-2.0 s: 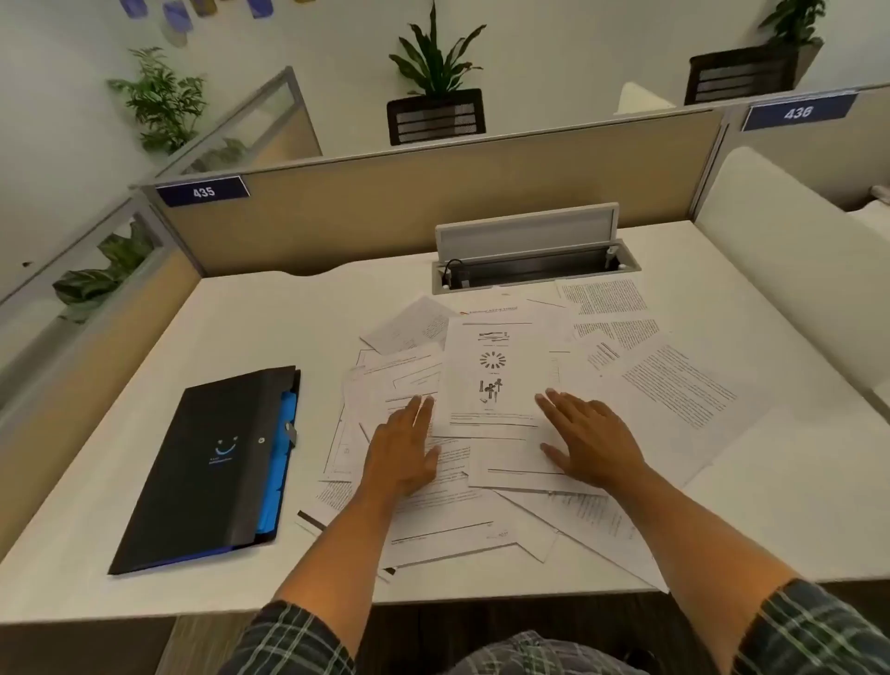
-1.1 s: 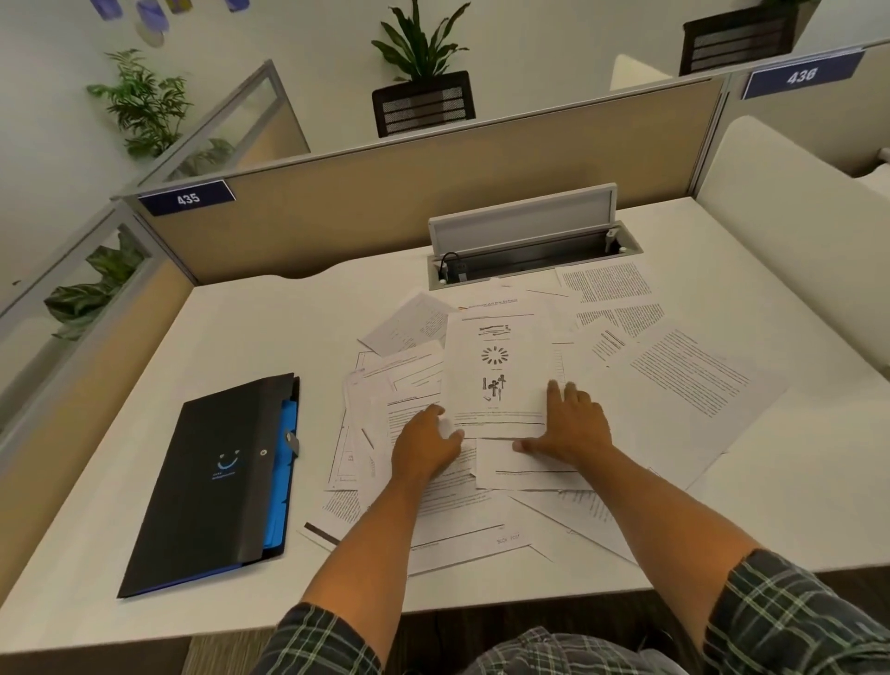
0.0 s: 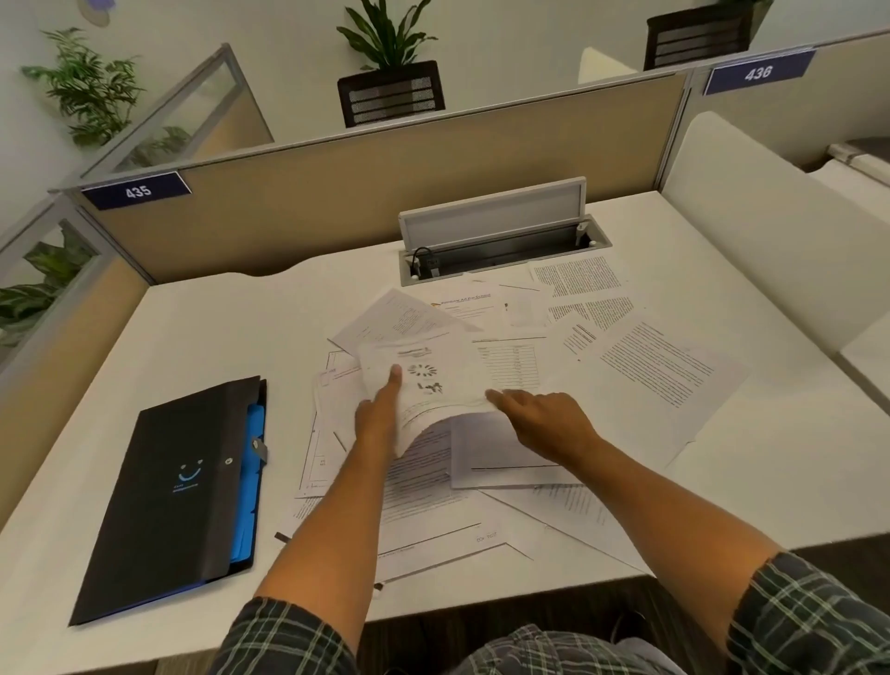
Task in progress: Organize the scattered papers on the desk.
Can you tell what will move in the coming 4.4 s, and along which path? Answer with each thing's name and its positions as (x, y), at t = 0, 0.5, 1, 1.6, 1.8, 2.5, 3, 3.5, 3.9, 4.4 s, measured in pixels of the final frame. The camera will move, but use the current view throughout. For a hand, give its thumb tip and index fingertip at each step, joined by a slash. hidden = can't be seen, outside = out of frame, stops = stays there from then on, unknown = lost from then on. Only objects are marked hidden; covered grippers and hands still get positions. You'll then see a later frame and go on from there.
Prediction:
stack of printed papers: (431, 385) (453, 416) (471, 427) (480, 415) (487, 411) (455, 405) (422, 426) (430, 418) (453, 408) (482, 437)
sheet with half page of text: (651, 385) (651, 385) (634, 387) (484, 410) (486, 410) (452, 405) (419, 426) (427, 417) hidden hidden
sheet with printed table: (508, 397) (508, 397) (508, 397) (508, 397) (508, 397) (508, 397) (508, 397) (565, 317) (479, 376) (481, 440)
left hand: (400, 367)/(389, 400) (416, 413)/(391, 385) (432, 425)/(439, 401) (448, 380)/(453, 388) (441, 406)/(446, 391) (427, 407)/(423, 390) (393, 424)/(385, 406) (398, 413)/(393, 385) (418, 389)/(416, 375) (429, 407)/(444, 407)
right hand: (519, 415)/(498, 394) (558, 426)/(566, 390) (594, 412)/(583, 405) (490, 486)/(475, 467) (516, 402)/(530, 367) (494, 367)/(493, 385) (543, 421)/(593, 407) (615, 347)/(613, 359) (516, 376)/(524, 375) (504, 409)/(512, 406)

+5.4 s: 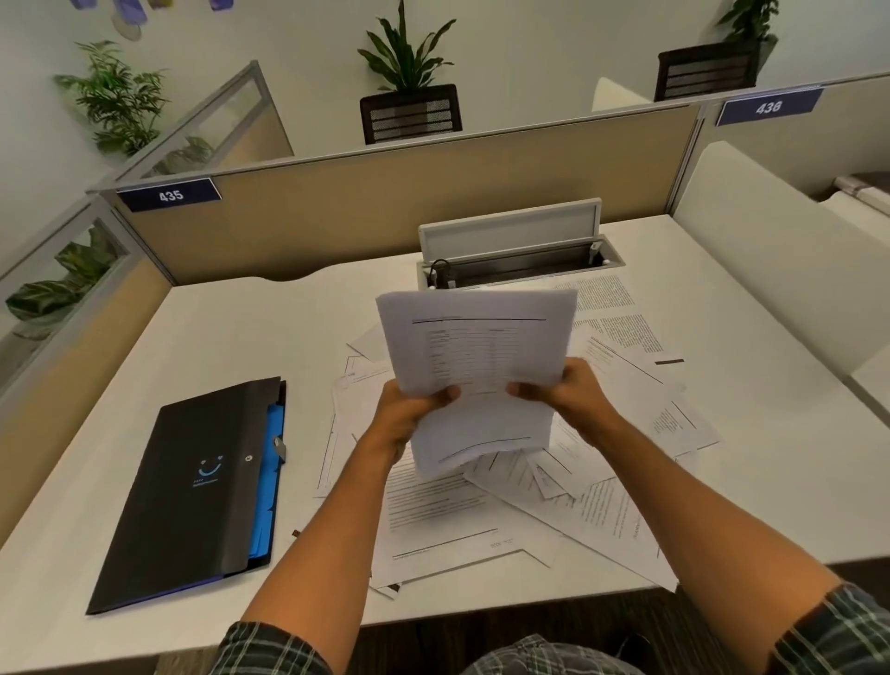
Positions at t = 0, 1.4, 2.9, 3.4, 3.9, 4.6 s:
stack of printed papers: (478, 379) (451, 431) (478, 389) (443, 384) (444, 417) (448, 418)
sheet with printed table: (478, 379) (451, 431) hidden hidden hidden hidden
sheet with list and short paragraphs: (633, 411) (585, 401) (479, 388) (444, 384) (442, 418) hidden
sheet with dense paragraphs: hidden (632, 418) (632, 418) (632, 418) (586, 419) (436, 420)
left hand: (459, 389)/(446, 368) (412, 437)/(423, 408) (449, 411)/(444, 391) (409, 387)/(402, 378) (401, 415)/(385, 369) (395, 387)/(431, 391)
right hand: (510, 386)/(514, 362) (573, 387)/(563, 369) (514, 394)/(516, 382) (522, 467)/(553, 431) (567, 409)/(568, 407) (495, 474)/(475, 464)

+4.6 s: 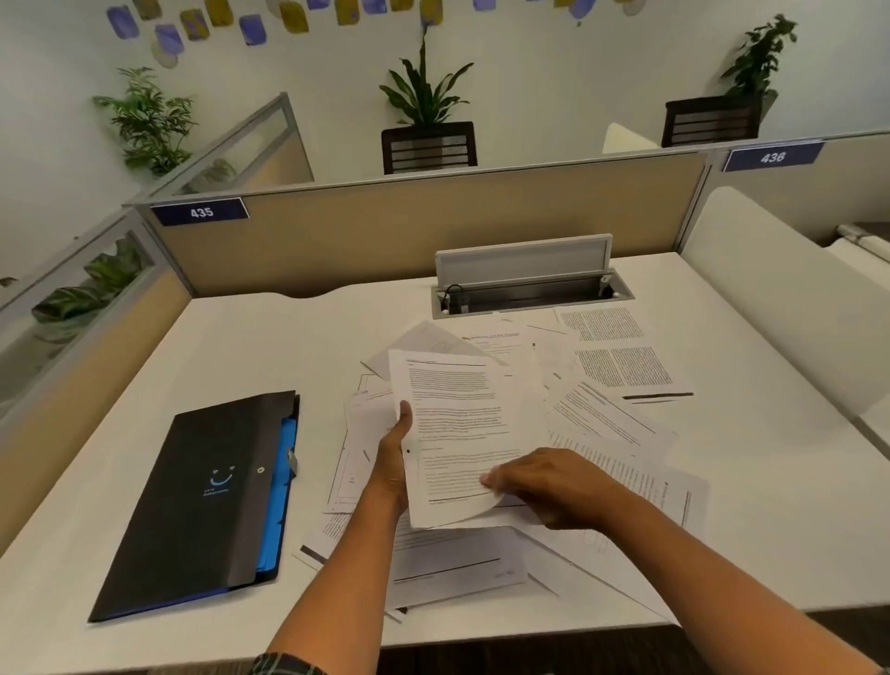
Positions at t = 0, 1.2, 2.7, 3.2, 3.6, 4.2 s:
stack of printed papers: (463, 438) (530, 467) (552, 485) (522, 464) (505, 472) (533, 445)
sheet with dense paragraphs: (463, 436) (530, 460) (554, 481) hidden hidden hidden
sheet with text and ruled footer: (448, 546) (448, 546) (380, 434) (489, 461) (509, 472) (535, 444)
left hand: (412, 405)/(446, 411) (449, 439)/(436, 433) (339, 422)/(339, 415) (444, 422)/(436, 415) (468, 438)/(461, 429) (454, 413)/(447, 435)
right hand: (508, 496)/(489, 486) (549, 454)/(550, 434) (572, 474)/(576, 457) (534, 447)/(533, 435) (541, 414)/(526, 433) (552, 434)/(560, 420)

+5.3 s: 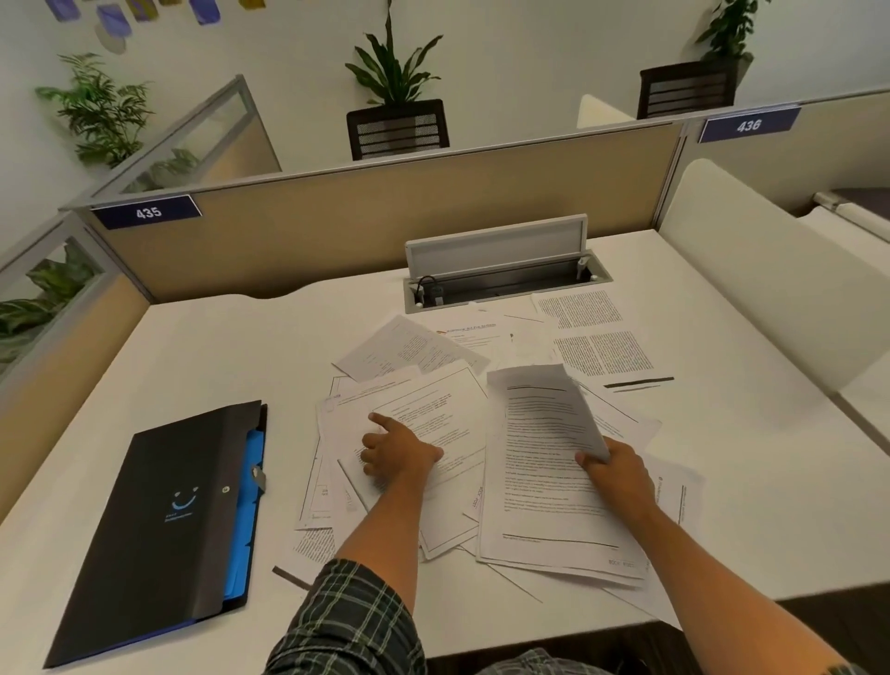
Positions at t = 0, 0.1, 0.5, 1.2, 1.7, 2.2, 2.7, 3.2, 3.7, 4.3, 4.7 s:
stack of printed papers: (556, 473) (556, 472) (556, 475) (559, 472) (558, 471) (557, 469) (531, 444) (477, 424) (469, 407) (478, 413) (477, 411)
sheet with text and ruled footer: (556, 473) (556, 472) (556, 475) (559, 472) (558, 471) (557, 469) (531, 444) hidden hidden hidden hidden
sheet with black border: (438, 452) (438, 452) (438, 452) (438, 446) (434, 439) (415, 428) (365, 412) (471, 446) (464, 445) (483, 428) (483, 421)
left hand: (445, 453)/(368, 417) (443, 451)/(364, 413) (439, 446)/(368, 400) (420, 431)/(382, 396) (414, 408)/(379, 383) (402, 389)/(390, 383) (369, 359)/(367, 350) (436, 386)/(429, 373) (436, 363)/(427, 360) (457, 434)/(447, 400) (471, 416)/(456, 383)
right hand: (580, 455)/(580, 445) (579, 455)/(578, 445) (580, 455)/(578, 447) (579, 454)/(580, 446) (578, 453)/(579, 446) (578, 455)/(580, 445) (551, 436)/(553, 422) (512, 400)/(509, 400) (493, 385)/(495, 355) (516, 430)/(514, 403) (500, 410)/(505, 386)

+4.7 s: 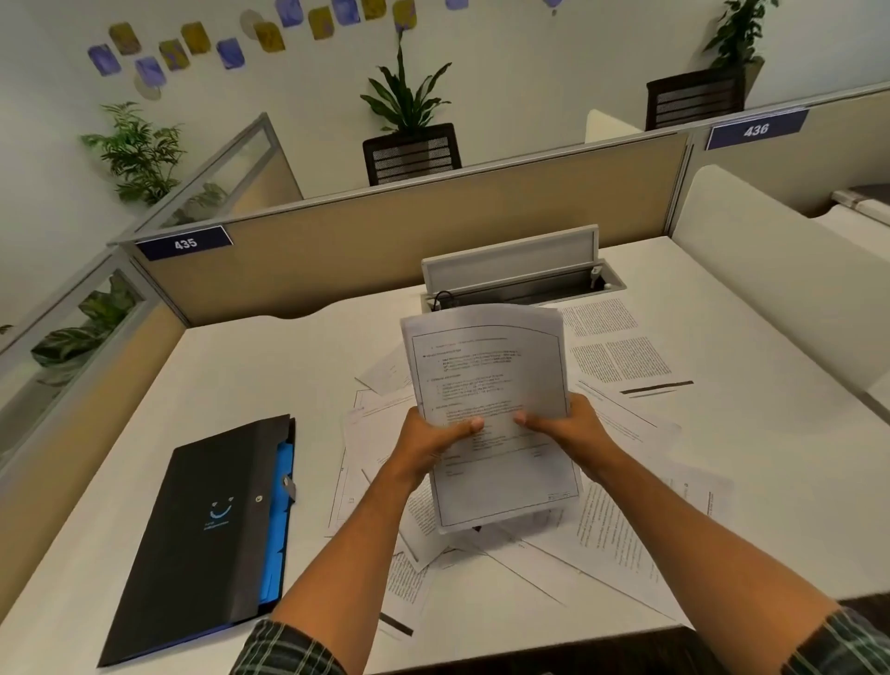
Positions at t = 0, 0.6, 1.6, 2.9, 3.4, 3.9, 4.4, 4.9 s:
stack of printed papers: (494, 418) (473, 453) (454, 482) (483, 460) (483, 455) (481, 458) (485, 454) (475, 449)
sheet with black border: (494, 418) (473, 453) (454, 482) hidden hidden hidden hidden hidden
hole-punched sheet full of text: (623, 522) (623, 522) (592, 470) (456, 460) (461, 447) (471, 440) (478, 436) (458, 432)
hole-punched sheet with spaced paragraphs: (595, 419) (595, 419) (595, 419) (595, 419) (595, 419) (595, 419) (558, 413) (465, 354)
left hand: (488, 421)/(473, 391) (450, 449)/(440, 434) (438, 475)/(427, 459) (437, 446)/(442, 454) (442, 441)/(442, 427) (444, 445)/(440, 429) (447, 442)/(441, 424) (437, 434)/(436, 422)
right hand: (515, 416)/(520, 393) (523, 436)/(523, 420) (593, 417)/(584, 418) (516, 404)/(524, 389) (502, 422)/(513, 396) (597, 424)/(648, 402) (581, 363)/(584, 381) (451, 320)/(462, 315)

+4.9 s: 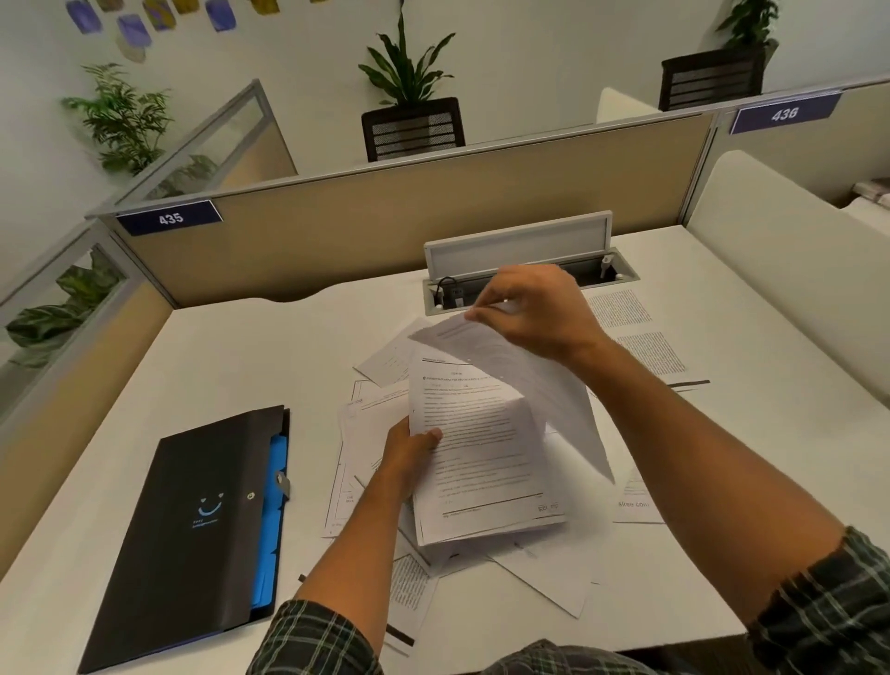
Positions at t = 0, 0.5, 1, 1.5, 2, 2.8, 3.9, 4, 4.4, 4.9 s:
stack of printed papers: (483, 448) (476, 473) (474, 479) (501, 444) (508, 437) (525, 382) (571, 400) (573, 401) (581, 401) (575, 405)
hole-punched sheet with spaced paragraphs: (528, 383) (448, 419) (498, 457) (521, 449) (513, 462) (559, 423) (586, 421) (587, 421) (597, 422) (590, 427)
sheet with two-column text: hidden hidden hidden hidden hidden (457, 517) (457, 517) (452, 493) (456, 481) (453, 372)
left hand: (442, 431)/(442, 418) (449, 422)/(442, 434) (439, 444)/(446, 435) (446, 437)/(450, 423) (445, 406)/(456, 418) (491, 418)/(486, 398) (417, 485)/(381, 454) (416, 485)/(382, 451) (400, 453)/(393, 459) (419, 398)/(418, 396)
right hand: (466, 313)/(477, 308) (475, 295)/(485, 299) (510, 333)/(521, 335) (542, 318)/(586, 302) (531, 391)/(533, 379) (559, 390)/(567, 372) (604, 411)/(605, 407) (606, 411)/(606, 408) (616, 410)/(616, 408) (607, 416)/(610, 404)

